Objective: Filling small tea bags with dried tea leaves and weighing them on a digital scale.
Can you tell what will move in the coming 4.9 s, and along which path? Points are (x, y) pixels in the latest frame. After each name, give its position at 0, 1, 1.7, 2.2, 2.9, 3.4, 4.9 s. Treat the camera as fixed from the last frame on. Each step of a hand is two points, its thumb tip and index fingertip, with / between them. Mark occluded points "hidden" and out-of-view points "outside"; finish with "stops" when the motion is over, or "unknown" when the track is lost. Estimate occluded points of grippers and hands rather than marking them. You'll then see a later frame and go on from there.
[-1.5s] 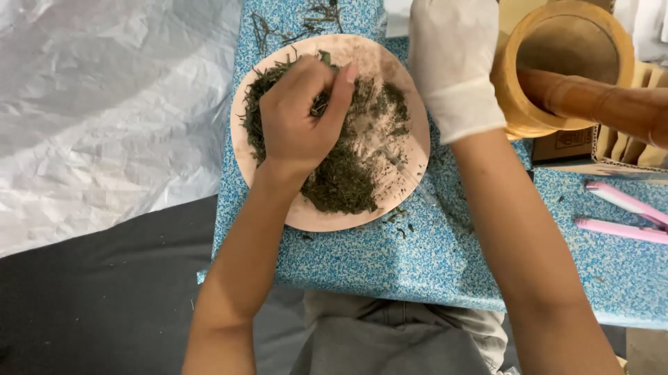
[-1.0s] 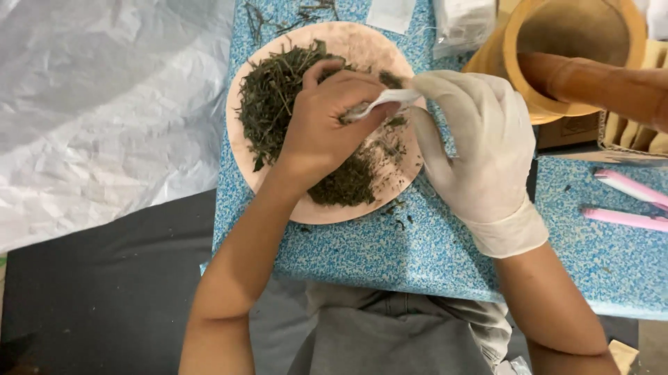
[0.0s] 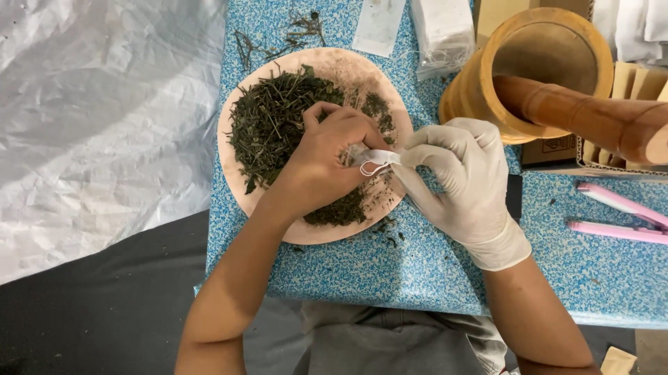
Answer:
white drawstring tea bag: (380, 159) (380, 159) (347, 136) (304, 115) (307, 112) (314, 111) (319, 124)
clear plastic spoon: hidden hidden hidden (360, 152) (347, 167) (360, 167) (412, 113)
left hand: (382, 161)/(382, 160) (388, 170)/(388, 157) (381, 130)/(359, 143) (338, 104)/(319, 97) (342, 103)/(319, 92) (347, 106)/(326, 96) (298, 137)/(357, 114)
right hand: (387, 158)/(409, 155) (386, 168)/(398, 159) (403, 150)/(405, 143) (371, 152)/(386, 150) (360, 167)/(366, 159) (378, 166)/(376, 152) (435, 116)/(447, 115)

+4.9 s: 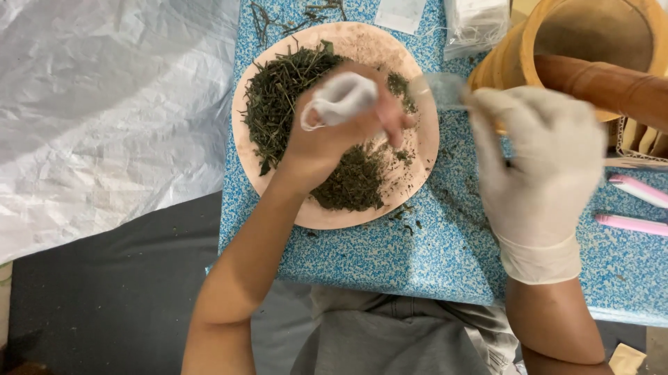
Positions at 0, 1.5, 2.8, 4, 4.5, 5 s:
white drawstring tea bag: (344, 100) (379, 133) (305, 103) (319, 76) (358, 97) (395, 147)
clear plastic spoon: (440, 93) (423, 126) (408, 127) (385, 162) (399, 156) (424, 120)
left hand: (322, 114)/(386, 91) (412, 157)/(418, 126) (303, 91)/(304, 96) (359, 66)/(352, 61) (392, 107)/(391, 112) (427, 182)/(415, 169)
right hand: (466, 97)/(479, 95) (462, 132)/(457, 114) (430, 134)/(438, 131) (399, 168)/(421, 167) (433, 161)/(427, 150) (475, 120)/(465, 115)

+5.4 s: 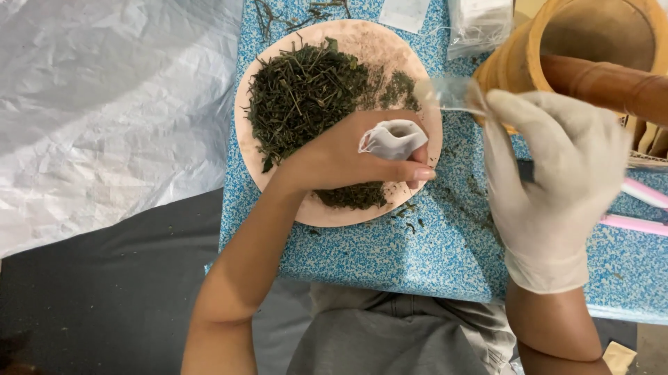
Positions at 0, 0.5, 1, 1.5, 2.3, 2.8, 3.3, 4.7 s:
white drawstring tea bag: (395, 140) (381, 124) (484, 179) (522, 171) (522, 171) (522, 171) (522, 170) (347, 70)
clear plastic spoon: (449, 95) (438, 111) (427, 125) (418, 139) (418, 139) (418, 139) (418, 139) (365, 131)
left hand: (428, 176)/(416, 168) (412, 111)/(448, 107) (412, 142)/(446, 77) (404, 125)/(425, 98) (404, 118)/(417, 104) (413, 121)/(425, 107) (417, 123)/(432, 115) (371, 75)/(364, 54)
right hand: (490, 103)/(498, 97) (429, 133)/(428, 105) (509, 174)/(508, 172) (553, 171)/(579, 155) (621, 179)/(598, 186) (562, 167)/(565, 164) (548, 162)/(554, 159) (388, 126)/(388, 130)

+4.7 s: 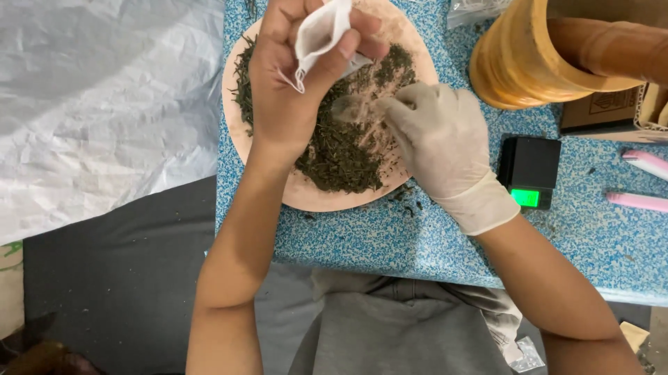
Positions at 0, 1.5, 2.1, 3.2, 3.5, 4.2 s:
white drawstring tea bag: (326, 36) (371, 80) (394, 109) (359, 88) (389, 109) (547, 147)
clear plastic spoon: (358, 107) (439, 84) (426, 75) hidden hidden hidden
left hand: (351, 41)/(343, 16) (410, 86)/(411, 65) (432, 132)/(405, 119) (383, 73)/(413, 74) (420, 105)/(465, 76) (426, 102)/(456, 70)
right hand: (383, 101)/(383, 105) (484, 101)/(483, 74) (471, 81)/(468, 71) (407, 140)/(400, 111) (423, 130)/(444, 89) (569, 145)/(572, 134)

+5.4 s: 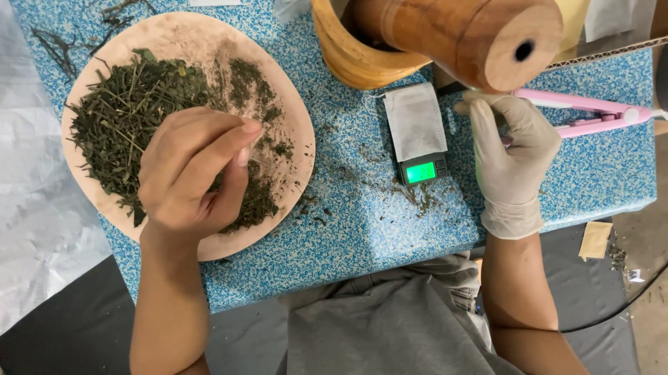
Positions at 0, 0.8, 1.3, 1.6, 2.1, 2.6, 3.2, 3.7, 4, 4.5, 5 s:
white drawstring tea bag: (214, 3) (214, 3) (214, 3) (214, 3) (214, 3) (214, 3) outside (209, 146) (282, 158) (280, 159) (284, 169)
left hand: (239, 141)/(252, 129) (246, 147)/(267, 138) (249, 147)/(269, 138) (247, 148)/(267, 137) (241, 136)/(256, 125) (128, 147)/(135, 162) (69, 129)/(95, 122) (219, 144)/(229, 103) (266, 155)/(275, 135) (281, 159)/(268, 158) (290, 175)/(280, 164)
right hand: (477, 100)/(471, 98) (438, 105)/(440, 108) (434, 108)/(438, 108) (445, 114)/(448, 121) outside (611, 164)/(532, 127) outside (225, 149)/(238, 149) (289, 181)/(281, 141) (291, 159)/(290, 137) (296, 161)/(289, 158)

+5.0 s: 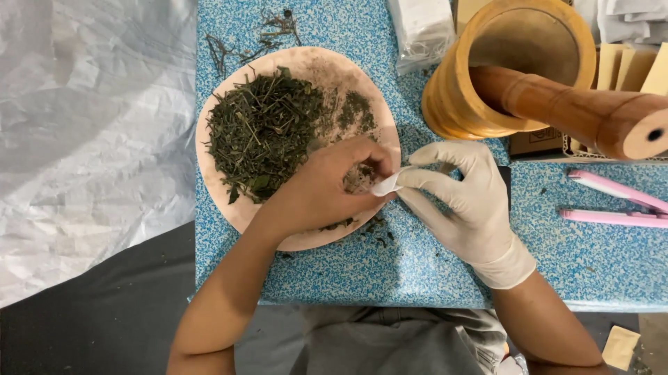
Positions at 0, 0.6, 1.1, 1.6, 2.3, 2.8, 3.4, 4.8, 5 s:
white drawstring tea bag: (386, 185) (373, 190) (371, 186) (362, 174) (296, 138) (292, 137) (294, 135) (351, 179) (288, 155)
clear plastic spoon: (332, 161) (332, 161) (332, 161) (343, 158) (358, 152) (348, 172) (345, 183) (399, 148) (400, 131)
left hand: (392, 192)/(388, 180) (385, 199)/(402, 186) (385, 200)/(395, 172) (387, 166)/(371, 167) (334, 125)/(310, 129) (328, 124)/(307, 124) (332, 122)/(308, 124) (389, 207)/(372, 198) (339, 167)/(330, 152)
right hand: (399, 182)/(399, 177) (386, 192)/(377, 188) (385, 194)/(386, 193) (374, 188)/(376, 176) (373, 161)/(368, 150) (355, 185)/(352, 170) (357, 188)/(354, 173) (438, 136)/(443, 134) (419, 135)/(423, 129)

